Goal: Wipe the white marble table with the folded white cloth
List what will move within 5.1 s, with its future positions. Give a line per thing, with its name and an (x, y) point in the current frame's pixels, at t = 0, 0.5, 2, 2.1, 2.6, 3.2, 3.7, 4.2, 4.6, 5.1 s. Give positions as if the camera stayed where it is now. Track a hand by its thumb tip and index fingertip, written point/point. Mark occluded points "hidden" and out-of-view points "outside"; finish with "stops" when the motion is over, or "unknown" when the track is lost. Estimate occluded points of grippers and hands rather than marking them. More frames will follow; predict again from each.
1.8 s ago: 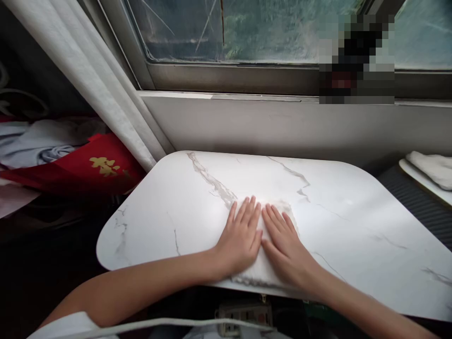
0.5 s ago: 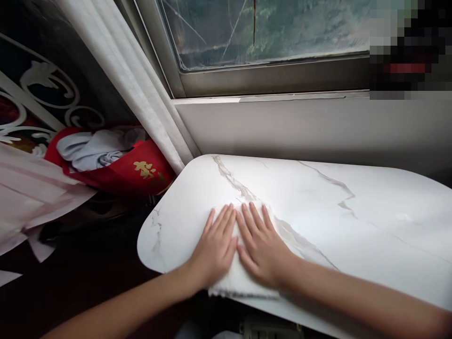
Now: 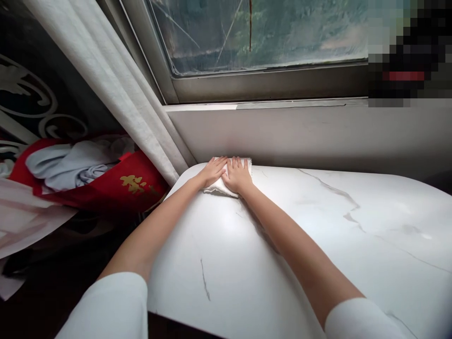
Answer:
folded white cloth: (227, 177) (192, 240) (207, 285) (217, 314) (238, 188) (266, 223) (310, 285) (294, 184) (321, 229) (405, 337)
left hand: (225, 170)/(229, 160) (187, 224)/(199, 206) (199, 263)/(207, 233) (209, 288)/(216, 255) (236, 177)/(238, 169) (261, 208)/(261, 192) (307, 263)/(306, 235) (293, 174)/(293, 164) (319, 213)/(313, 194) (392, 308)/(383, 263)
right hand: (224, 172)/(230, 159) (184, 236)/(196, 206) (200, 281)/(199, 239) (210, 314)/(206, 260) (237, 183)/(238, 169) (265, 217)/(262, 194) (309, 270)/(299, 234) (298, 175)/(293, 164) (323, 218)/(313, 196) (401, 314)/(387, 265)

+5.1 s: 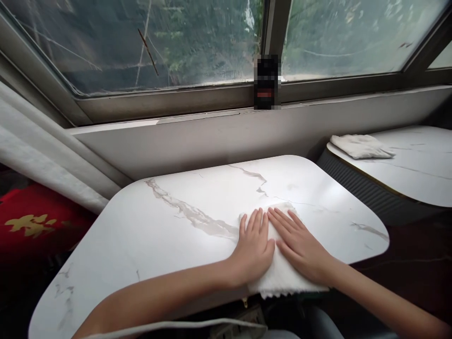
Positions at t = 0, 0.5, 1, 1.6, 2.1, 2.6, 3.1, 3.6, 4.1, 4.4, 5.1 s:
folded white cloth: (278, 251) (259, 174) (289, 207) (313, 202) (299, 168) (349, 236) (311, 201) (274, 170) (285, 249) (265, 248) (236, 177)
left hand: (272, 238)/(270, 214) (256, 166)/(253, 159) (287, 198)/(277, 183) (314, 194)/(304, 179) (299, 163)/(292, 154) (355, 226)/(341, 202) (311, 193)/(303, 177) (274, 165)/(269, 156) (291, 243)/(287, 215) (264, 234)/(262, 209) (233, 170)/(233, 162)
right hand: (277, 239)/(266, 213) (259, 168)/(254, 159) (287, 199)/(276, 184) (315, 190)/(301, 178) (301, 161)/(292, 154) (355, 226)/(344, 203) (313, 192)/(301, 177) (276, 164)/(270, 156) (288, 243)/(283, 215) (265, 239)/(258, 212) (237, 173)/(234, 163)

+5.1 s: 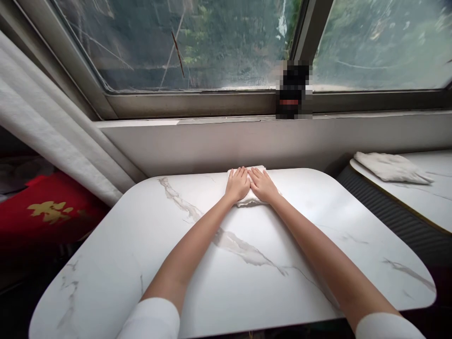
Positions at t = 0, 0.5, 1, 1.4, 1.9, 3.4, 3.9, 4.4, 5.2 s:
folded white cloth: (249, 186) (249, 295) (227, 190) (223, 192) (188, 283) (108, 279) (162, 188) (152, 216) (188, 205)
left hand: (247, 177)/(247, 169) (252, 281)/(255, 248) (225, 184)/(226, 174) (220, 187)/(221, 177) (186, 265)/(195, 235) (102, 269)/(119, 238) (159, 182)/(165, 173) (151, 208)/(159, 194) (187, 199)/(193, 187)
right hand: (251, 181)/(248, 170) (254, 294)/(246, 257) (226, 188)/(226, 175) (222, 190)/(221, 177) (188, 281)/(186, 240) (95, 275)/(110, 239) (157, 182)/(164, 171) (149, 209)/(156, 192) (188, 199)/(192, 184)

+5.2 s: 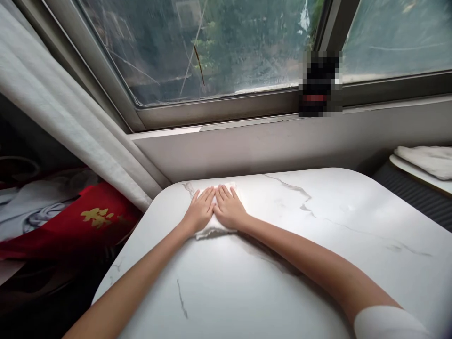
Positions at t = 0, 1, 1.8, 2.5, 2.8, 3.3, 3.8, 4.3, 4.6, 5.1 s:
folded white cloth: (215, 210) (283, 300) (278, 193) (343, 297) (298, 197) (304, 202) (380, 310) (316, 187) (329, 193) (449, 290)
left hand: (214, 203)/(218, 191) (280, 282)/(276, 246) (275, 187)/(273, 176) (332, 273)/(326, 241) (293, 189)/(293, 178) (301, 193)/(295, 180) (377, 291)/(358, 249) (314, 178)/(309, 169) (326, 184)/(318, 173) outside/(423, 238)
right hand: (216, 203)/(217, 189) (280, 280)/(269, 243) (281, 186)/(274, 176) (339, 273)/(323, 238) (300, 190)/(293, 177) (307, 195)/(300, 182) (377, 289)/(362, 250) (319, 179)/(313, 169) (330, 186)/(321, 175) outside/(424, 239)

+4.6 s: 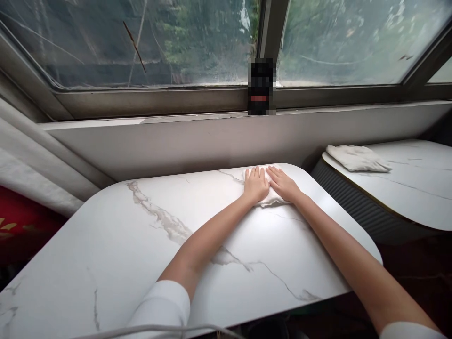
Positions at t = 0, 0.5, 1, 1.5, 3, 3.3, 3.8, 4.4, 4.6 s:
folded white cloth: (269, 186) (330, 255) (299, 190) (305, 202) (263, 210) (245, 275) (222, 191) (216, 235) (193, 301)
left hand: (266, 178)/(262, 168) (335, 246)/(321, 218) (297, 182)/(289, 171) (306, 193)/(299, 179) (260, 196)/(261, 185) (245, 254)/(251, 229) (220, 182)/(222, 172) (214, 220)/(218, 202) (197, 281)/(206, 246)
right hand: (270, 180)/(265, 170) (336, 242)/(321, 218) (299, 181)/(287, 171) (308, 194)/(299, 179) (264, 202)/(261, 187) (247, 270)/(244, 234) (223, 185)/(222, 173) (215, 223)/(217, 203) (194, 290)/(190, 250)

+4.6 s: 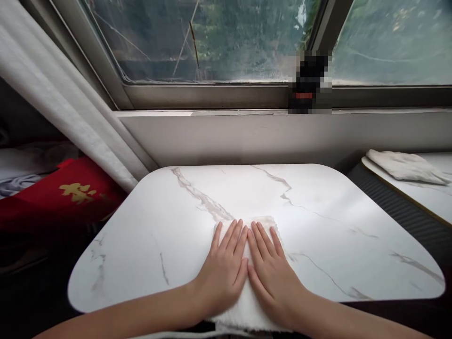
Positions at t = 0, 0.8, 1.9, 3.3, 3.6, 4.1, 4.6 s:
folded white cloth: (247, 275) (222, 182) (178, 179) (181, 188) (194, 252) (216, 195) (238, 180)
left hand: (247, 259)/(253, 230) (221, 175)/(224, 167) (176, 172)/(181, 164) (180, 182)/(184, 173) (192, 241)/(196, 215) (212, 184)/(216, 176) (235, 174)/(235, 165)
right hand: (247, 266)/(242, 231) (223, 178)/(225, 167) (176, 170)/(181, 162) (178, 181)/(183, 171) (191, 241)/(191, 217) (216, 185)/(216, 175) (238, 175)/(236, 166)

